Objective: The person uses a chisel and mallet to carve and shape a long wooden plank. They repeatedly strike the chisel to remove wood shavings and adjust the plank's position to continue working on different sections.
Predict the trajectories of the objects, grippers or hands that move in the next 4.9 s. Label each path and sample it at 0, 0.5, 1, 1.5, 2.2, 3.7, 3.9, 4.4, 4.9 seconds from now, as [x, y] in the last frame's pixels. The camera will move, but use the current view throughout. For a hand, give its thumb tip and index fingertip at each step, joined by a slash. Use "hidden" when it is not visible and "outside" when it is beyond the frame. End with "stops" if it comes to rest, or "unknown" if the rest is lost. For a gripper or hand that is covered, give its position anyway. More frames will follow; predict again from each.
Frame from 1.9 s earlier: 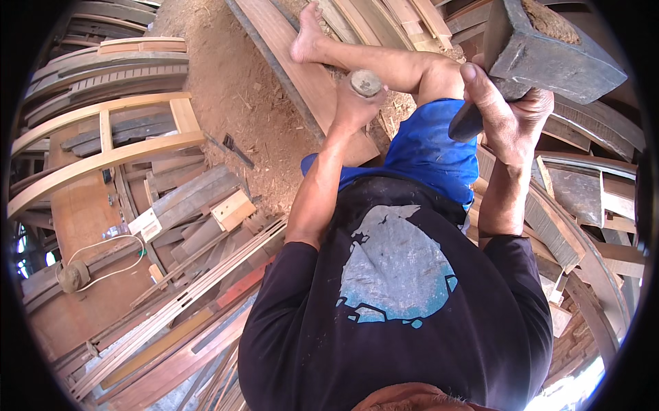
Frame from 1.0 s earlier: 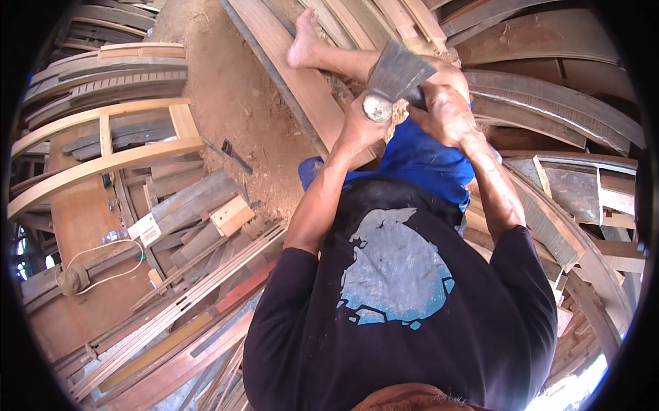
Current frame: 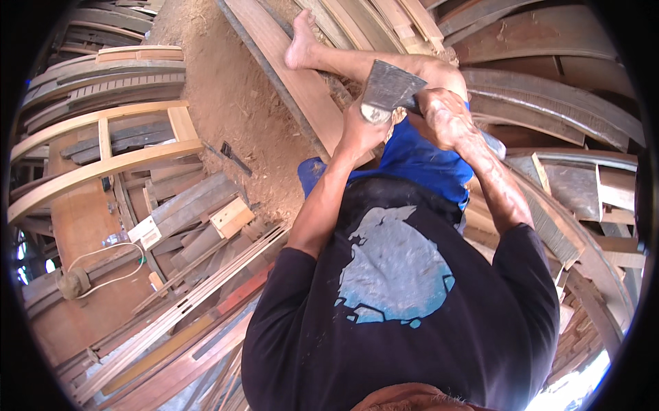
steel axe-head mallet with dark handle: [396, 89] [477, 55] [395, 69] [470, 57] [501, 57] [423, 71] [452, 69] [397, 113] [391, 105]
wooden-handled chisel: [375, 113] [364, 110] [337, 86] [365, 105] [367, 113] [337, 99] [366, 114] [363, 124] [361, 133]
left hand: [392, 113]/[382, 104] [382, 113]/[372, 106] [368, 86]/[356, 78] [385, 106]/[371, 100] [386, 113]/[376, 113] [361, 99]/[353, 99] [387, 117]/[374, 112] [400, 121]/[391, 111] [384, 128]/[379, 114]
right hand: [410, 112]/[419, 105] [405, 85]/[410, 79] [383, 119]/[385, 109] [421, 99]/[430, 88] [444, 90]/[454, 84] [402, 121]/[402, 101] [416, 112]/[420, 93] [416, 134]/[422, 124] [402, 139]/[404, 126]

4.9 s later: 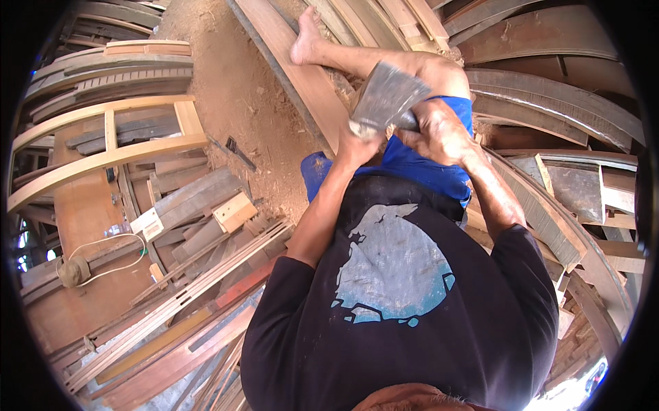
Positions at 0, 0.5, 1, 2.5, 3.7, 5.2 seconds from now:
steel axe-head mallet with dark handle: [392, 100] [474, 54] [388, 103] [384, 91] [275, 83] [321, 106]
wooden-handled chisel: [362, 128] [357, 95] [371, 124] [383, 161] [317, 229] [247, 226]
left hand: [386, 123]/[381, 109] [381, 98]/[371, 97] [394, 125]/[389, 113] [325, 184]/[313, 172] [298, 220]/[303, 213] [238, 220]/[239, 220]
right hand: [403, 133]/[405, 121] [430, 90]/[436, 75] [408, 123]/[415, 116] [367, 148]/[365, 112] [292, 99]/[294, 90] [325, 125]/[326, 114]

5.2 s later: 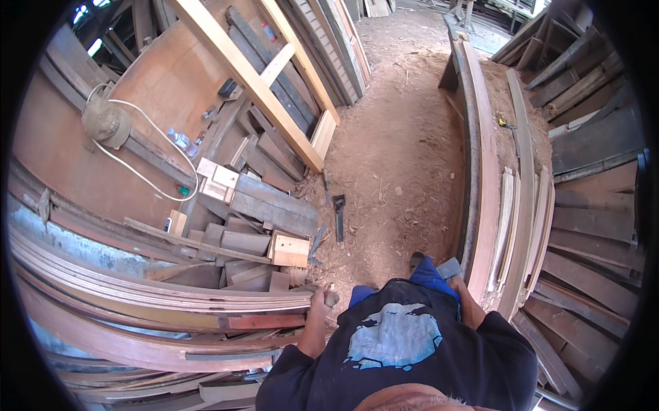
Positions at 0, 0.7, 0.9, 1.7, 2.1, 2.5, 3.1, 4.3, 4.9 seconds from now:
steel axe-head mallet with dark handle: [449, 270] [465, 223] [462, 196] [451, 173] [455, 178] [453, 182] [453, 187] [456, 193] [466, 182]
wooden-handled chisel: [331, 298] [369, 247] [391, 228] [446, 207] [468, 198] [468, 201] [463, 204] [465, 217] [469, 212]
left hand: [325, 287]/[328, 288] [366, 235]/[366, 236] [392, 213]/[386, 208] [434, 175]/[436, 182] [439, 170]/[438, 182] [441, 170]/[439, 183] [442, 175]/[433, 183] [403, 10]/[439, 16] [444, 106]/[444, 107]
right hand: [441, 285]/[445, 276] [460, 239]/[459, 236] [461, 213]/[459, 211] [450, 184]/[455, 185] [455, 192]/[460, 192] [454, 194]/[459, 194] [456, 202]/[461, 204] [453, 201]/[457, 207] [460, 191]/[461, 195]

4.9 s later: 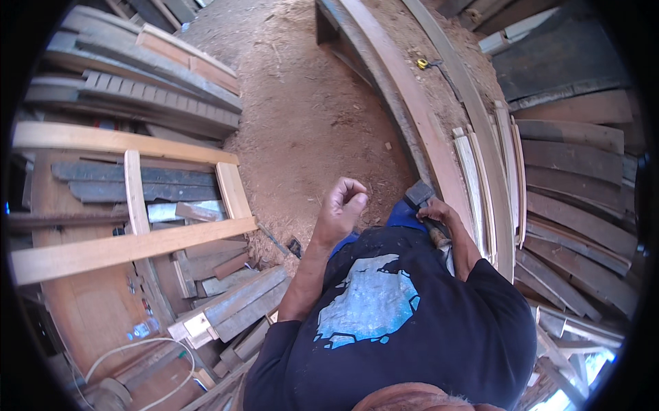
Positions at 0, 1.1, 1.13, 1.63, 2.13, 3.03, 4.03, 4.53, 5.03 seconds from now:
steel axe-head mallet with dark handle: [420, 196] [454, 188] [453, 189] [470, 170] [518, 128] [525, 130] [516, 134] [524, 138] [521, 132]
wooden-handled chisel: [438, 236] [431, 142] [430, 140] [443, 114] [460, 113] [459, 122] [462, 116] [459, 117] [460, 123]
left hand: [371, 204]/[369, 193] [425, 147]/[433, 135] [424, 144]/[432, 132] [449, 121]/[443, 111] [469, 123]/[464, 115] [467, 133]/[465, 125] [471, 127]/[467, 119] [467, 128]/[463, 121] [467, 134]/[465, 127]
right hand: [418, 214]/[420, 216] [447, 197]/[452, 201] [445, 199]/[450, 203] [459, 175]/[460, 180] [505, 131]/[503, 131] [508, 127]/[509, 126] [508, 138]/[506, 137] [513, 139]/[511, 138] [510, 134]/[508, 136]

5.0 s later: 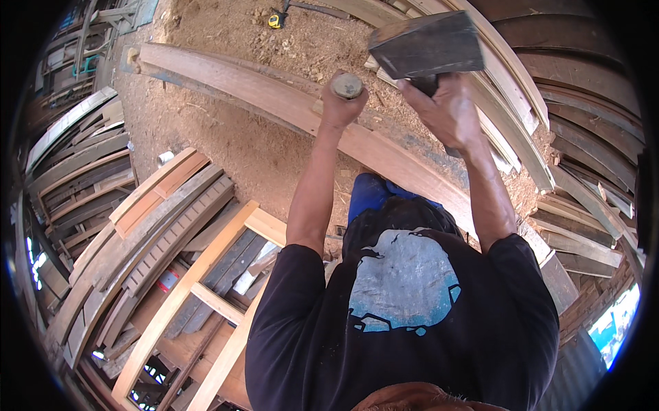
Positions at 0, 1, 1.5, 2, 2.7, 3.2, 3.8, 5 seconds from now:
steel axe-head mallet with dark handle: [426, 52] [425, 62] [449, 54] [387, 85] [438, 59] [445, 55] [392, 79] [423, 55]
wooden-handled chisel: [346, 86] [341, 85] [353, 86] [366, 108] [355, 89] [360, 89] [371, 103] [359, 92]
left hand: [366, 90]/[357, 82] [361, 86]/[351, 84] [374, 92]/[364, 86] [382, 107]/[377, 90] [376, 92]/[365, 88] [380, 94]/[368, 89] [391, 106]/[385, 92] [377, 96]/[369, 91]
right hand: [403, 87]/[407, 79] [410, 97]/[413, 87] [423, 87]/[425, 84] [401, 108]/[410, 98] [420, 94]/[423, 82] [422, 91]/[425, 82] [407, 107]/[416, 101] [413, 94]/[422, 96]

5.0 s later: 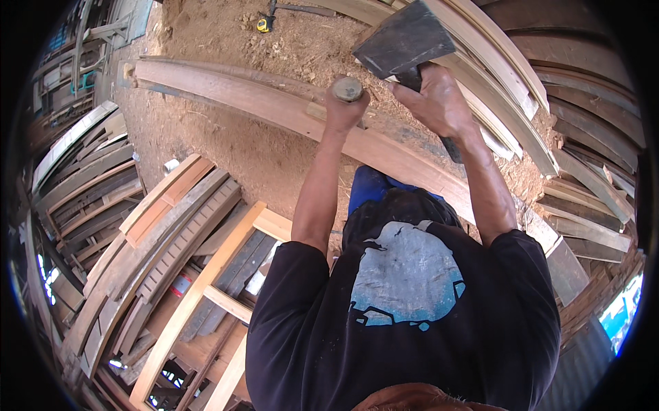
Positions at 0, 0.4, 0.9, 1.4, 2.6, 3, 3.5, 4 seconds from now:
steel axe-head mallet with dark handle: [404, 47] [379, 68] [406, 54] [413, 47] [413, 92] [447, 105] [437, 95] [269, 110]
wooden-handled chisel: [347, 89] [361, 105] [329, 80] [331, 81] [413, 145] [443, 148] [428, 141] [267, 192]
left hand: [366, 92]/[358, 88] [376, 103]/[369, 94] [352, 79]/[340, 81] [353, 82]/[342, 82] [426, 144]/[424, 127] [369, 146]/[365, 120] [408, 161]/[407, 123] [276, 191]/[261, 185]
right hand: [397, 89]/[408, 89] [393, 103]/[403, 94] [397, 94]/[403, 86] [399, 85]/[405, 78] [411, 110]/[405, 111] [432, 120]/[433, 120] [418, 111]/[420, 111] [276, 137]/[281, 136]

